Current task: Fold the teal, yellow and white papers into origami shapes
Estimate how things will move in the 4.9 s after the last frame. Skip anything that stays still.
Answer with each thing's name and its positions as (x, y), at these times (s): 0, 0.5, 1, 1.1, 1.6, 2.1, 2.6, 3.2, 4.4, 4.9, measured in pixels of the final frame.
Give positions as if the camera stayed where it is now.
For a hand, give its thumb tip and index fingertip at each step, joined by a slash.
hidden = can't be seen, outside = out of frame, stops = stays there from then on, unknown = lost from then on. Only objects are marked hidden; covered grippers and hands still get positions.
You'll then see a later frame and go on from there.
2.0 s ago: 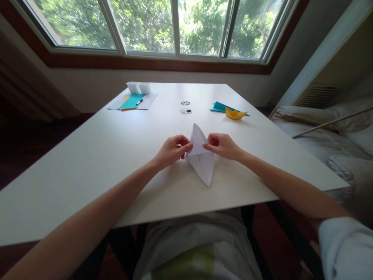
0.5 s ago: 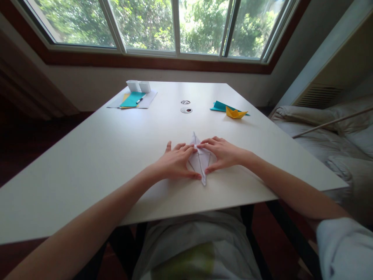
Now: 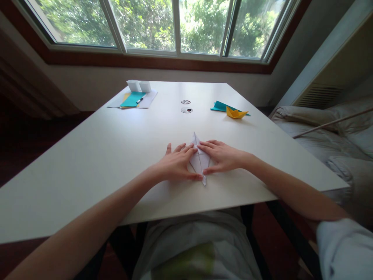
white folded origami paper: (199, 159) (201, 153) (203, 151) (205, 152) (210, 150) (209, 151) (208, 151) (208, 151) (202, 150) (202, 152)
left hand: (201, 178)/(199, 148) (192, 156)/(193, 152) (194, 167)/(198, 158) (193, 165)/(198, 157) (190, 156)/(192, 154) (190, 154)/(191, 155) (188, 152)/(187, 153) (190, 154)/(191, 155) (194, 158)/(197, 153) (197, 167)/(205, 158)
right hand: (204, 174)/(197, 147) (205, 163)/(204, 145) (204, 156)/(209, 146) (204, 157)/(203, 151) (205, 153)/(205, 151) (203, 155)/(202, 152) (203, 156)/(202, 152) (203, 153)/(202, 153) (216, 152)/(211, 150) (216, 152)/(212, 151)

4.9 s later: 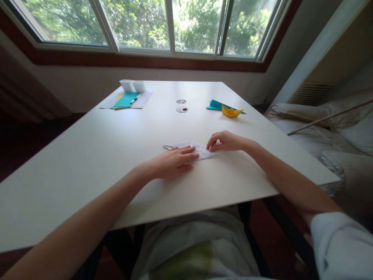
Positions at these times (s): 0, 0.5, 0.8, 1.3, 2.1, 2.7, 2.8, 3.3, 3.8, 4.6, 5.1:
white folded origami paper: (197, 151) (197, 151) (197, 151) (197, 151) (192, 144) (192, 156) stops
left hand: (192, 167)/(200, 157) (192, 167)/(200, 157) (191, 167)/(200, 156) (191, 167)/(200, 156) (191, 153)/(193, 146) (185, 150)/(189, 147) (186, 150)/(190, 145) (191, 166)/(188, 141) (195, 173)/(192, 147) (183, 168)/(188, 150) (187, 166)/(190, 156)
right hand: (211, 151)/(208, 150) (216, 151)/(214, 149) (220, 152)/(217, 149) (215, 154)/(214, 151) (204, 149)/(194, 150) (200, 150)/(198, 148) (199, 150)/(196, 148) (197, 162)/(194, 147) (196, 169)/(190, 152) (206, 169)/(195, 151) (204, 162)/(197, 151)

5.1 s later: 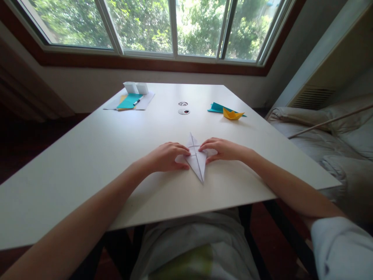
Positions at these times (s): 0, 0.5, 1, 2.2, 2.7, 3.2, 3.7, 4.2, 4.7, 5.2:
left hand: (189, 168)/(191, 157) (190, 165)/(192, 157) (188, 156)/(190, 155) (186, 152)/(189, 151) (185, 155)/(182, 151) (168, 152)/(170, 154) (165, 149)/(170, 150) (165, 153)/(174, 154) (179, 151)/(185, 151) (190, 159)/(192, 161)
right hand: (206, 163)/(199, 153) (204, 155)/(198, 153) stops

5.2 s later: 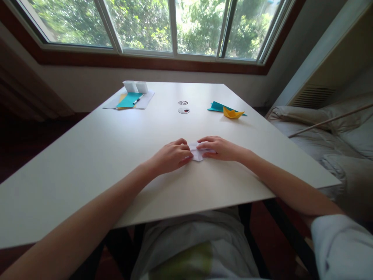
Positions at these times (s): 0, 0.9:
left hand: (191, 158)/(193, 160) (190, 152)/(195, 151)

